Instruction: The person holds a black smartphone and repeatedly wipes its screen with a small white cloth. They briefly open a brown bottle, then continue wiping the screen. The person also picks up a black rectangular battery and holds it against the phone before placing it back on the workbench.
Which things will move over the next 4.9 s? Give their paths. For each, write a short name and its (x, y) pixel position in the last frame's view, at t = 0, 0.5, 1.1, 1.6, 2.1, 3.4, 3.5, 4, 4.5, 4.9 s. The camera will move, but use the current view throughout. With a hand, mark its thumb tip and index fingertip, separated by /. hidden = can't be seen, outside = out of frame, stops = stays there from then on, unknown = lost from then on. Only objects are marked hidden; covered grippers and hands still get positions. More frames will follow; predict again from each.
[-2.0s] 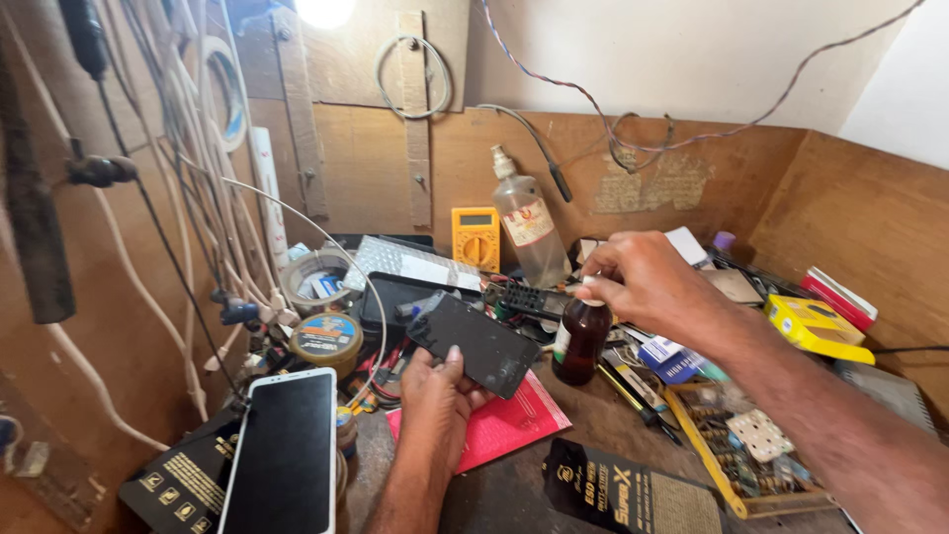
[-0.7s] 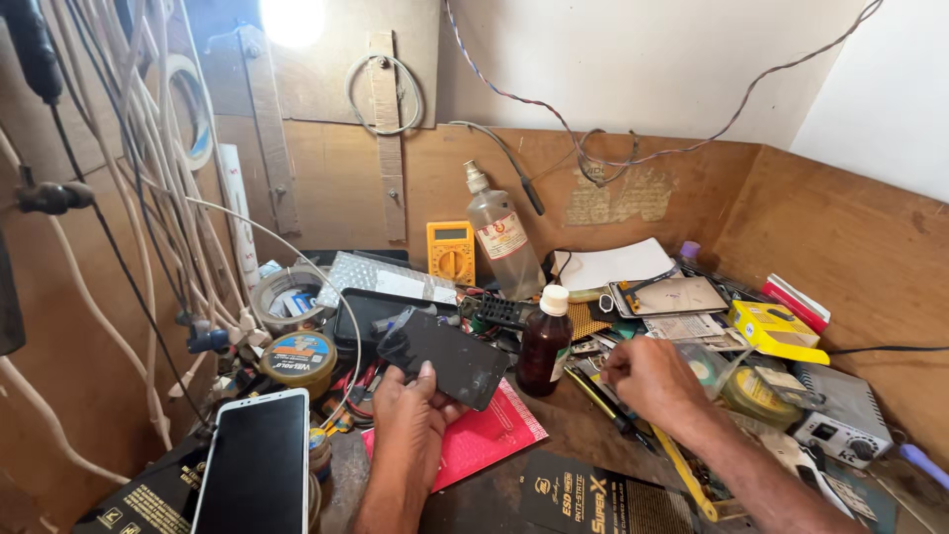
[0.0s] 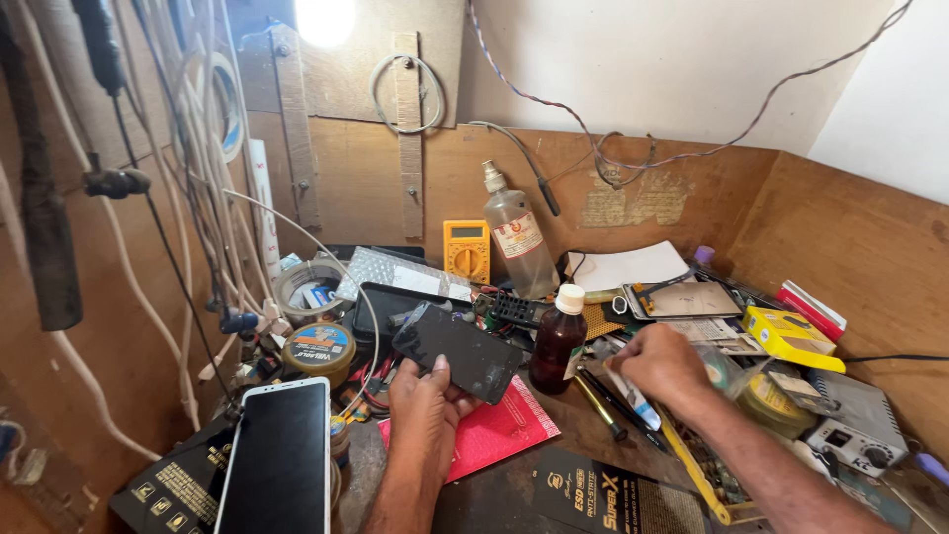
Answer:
black smartphone: (460, 352) (463, 359) (462, 373) (465, 376) (452, 347) stops
brown bottle with white cap: (559, 343) (559, 343) (576, 330) (595, 334) stops
small thin metal blade: hidden hidden hidden hidden (546, 349) (510, 368) stops
left hand: (442, 355)/(447, 346) (437, 348)/(450, 345) (441, 348)/(446, 347) (448, 348)/(449, 340) (384, 330)/(436, 309) (391, 321)/(455, 314) (391, 320)/(456, 314) stops
right hand: (609, 370)/(623, 372) (584, 350)/(619, 336) (558, 366)/(592, 332) (591, 344)/(653, 313) (556, 324)/(521, 333) (513, 376)/(515, 358) stops

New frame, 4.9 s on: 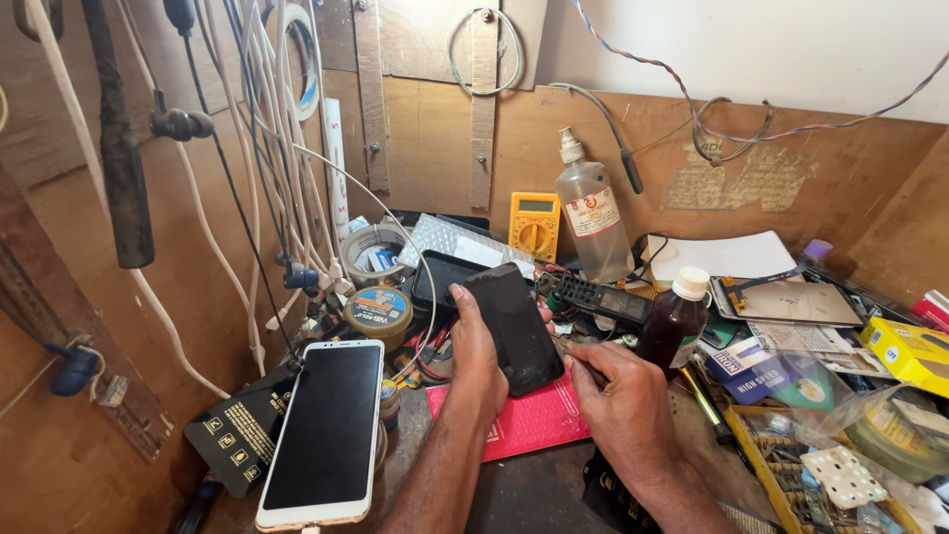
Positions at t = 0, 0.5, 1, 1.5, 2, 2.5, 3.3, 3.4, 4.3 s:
small thin metal blade: (565, 352) (563, 346) (566, 346) (560, 337) (557, 331) (556, 334) (557, 340) (558, 341) (565, 354)
right hand: (570, 360)/(573, 347) (569, 356)/(568, 342) (570, 353)/(572, 344) (564, 347)/(568, 336) (561, 337)/(564, 328) (561, 342)/(562, 334) (563, 350)/(563, 347) (563, 351)/(563, 348) (569, 363)/(570, 366)

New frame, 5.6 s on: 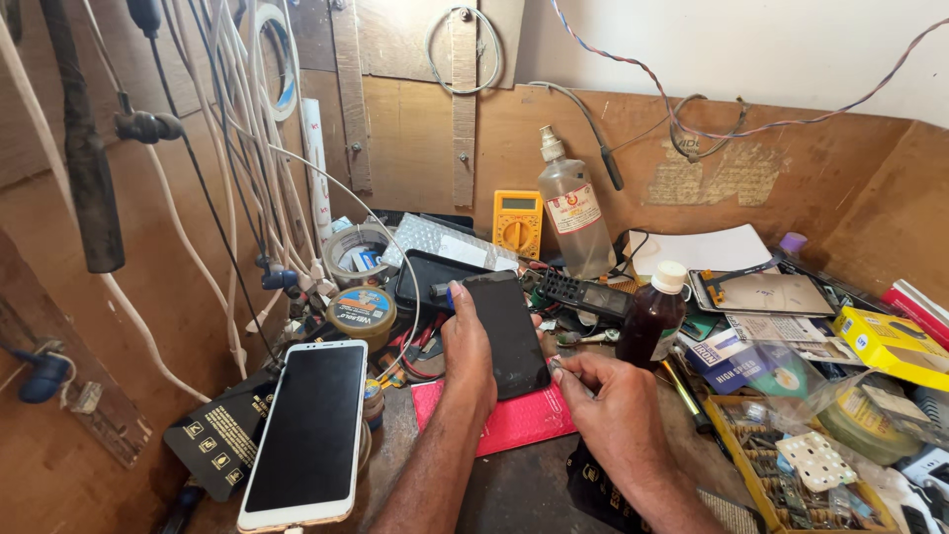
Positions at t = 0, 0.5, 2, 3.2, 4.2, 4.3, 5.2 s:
small thin metal blade: (555, 363) (557, 364) (555, 362) (579, 357) (578, 326) (579, 329) (560, 349)
right hand: (558, 373)/(561, 368) (560, 373)/(559, 366) (558, 369)/(559, 368) (582, 363)/(583, 361) (592, 337)/(574, 322) (584, 346)/(576, 324) (561, 352)/(566, 335)

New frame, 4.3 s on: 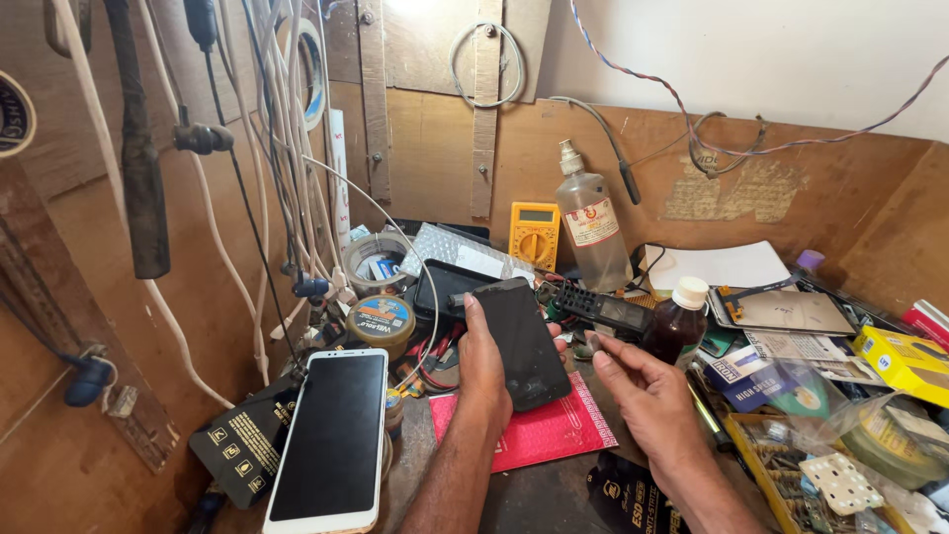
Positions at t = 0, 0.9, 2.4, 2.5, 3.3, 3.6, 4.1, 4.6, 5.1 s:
small thin metal blade: (595, 343) (576, 361) (570, 352) (570, 350) (566, 341) (565, 342) (564, 351) (560, 355) (562, 373)
left hand: (465, 297)/(533, 307) (481, 303)/(530, 308) (487, 307)/(527, 311) (487, 307)/(525, 310) (489, 307)/(529, 309) (487, 307)/(524, 307) (472, 301)/(535, 311) (470, 303)/(534, 312) (457, 302)/(521, 310)
right hand: (600, 359)/(592, 337) (578, 365)/(582, 348) (574, 356)/(574, 342) (573, 356)/(575, 341) (572, 348)/(571, 339) (572, 350)/(570, 343) (568, 356)/(568, 346) (564, 360)/(566, 351) (573, 380)/(573, 373)

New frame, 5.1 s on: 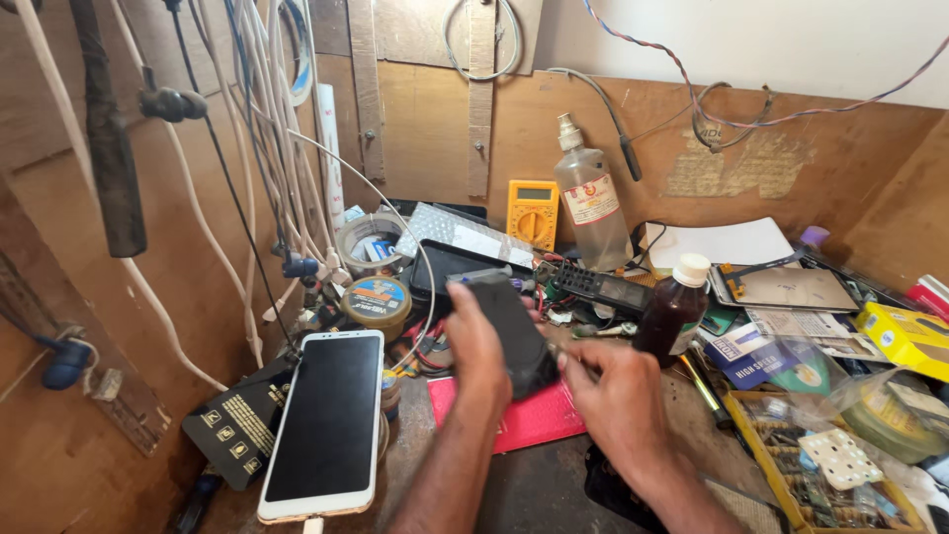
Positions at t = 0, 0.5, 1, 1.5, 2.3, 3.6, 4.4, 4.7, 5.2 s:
black smartphone: (510, 334) (512, 335) (525, 339) (531, 341) (530, 343) (521, 344) stops
small thin metal blade: (556, 352) (560, 356) (557, 325) (554, 301) (550, 300) (569, 376) (554, 339) stops
left hand: (449, 281)/(515, 289) (453, 279)/(521, 291) (468, 281)/(528, 294) (474, 283)/(514, 299) (476, 281)/(518, 311) (462, 281)/(529, 297) stops
right hand: (567, 359)/(568, 352) (562, 360)/(566, 351) (563, 334)/(563, 321) (556, 305)/(560, 293) (552, 302)/(552, 301) (573, 381)/(578, 371) (560, 343)/(561, 333) (559, 352)/(560, 344) (558, 352)/(558, 344)

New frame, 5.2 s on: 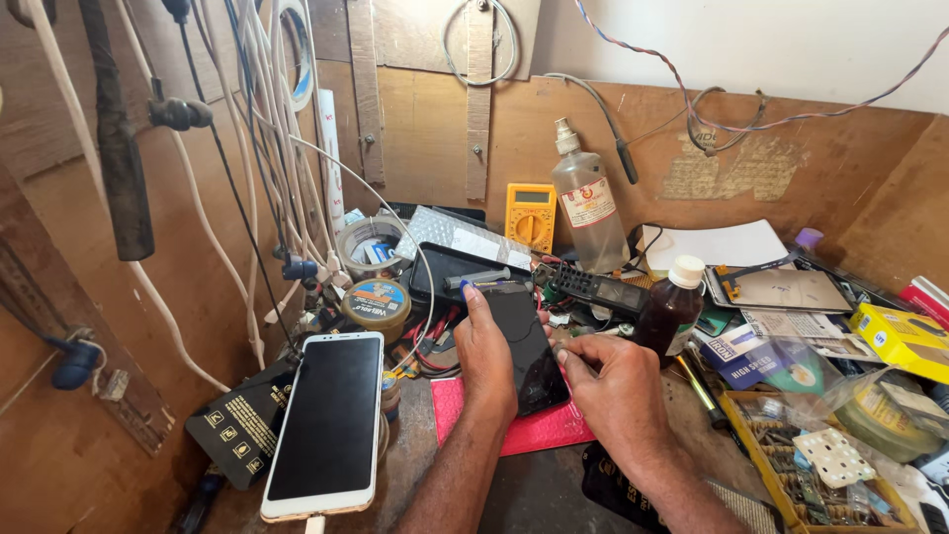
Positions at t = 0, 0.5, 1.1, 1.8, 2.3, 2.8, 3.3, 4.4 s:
small thin metal blade: (558, 347) (559, 351) (562, 367) (567, 380) (579, 389) (592, 362) (574, 362) (572, 363)
left hand: (465, 287)/(530, 302) (465, 288)/(528, 304) (464, 289)/(527, 304) (463, 287)/(527, 308) (447, 291)/(512, 295) (452, 285)/(523, 292) stops
right hand: (561, 354)/(561, 347) (561, 357)/(561, 349) (567, 375)/(570, 368) (570, 387)/(573, 381) (582, 398)/(589, 390) (599, 371)/(600, 356) (579, 369)/(582, 357) (574, 368)/(575, 358)

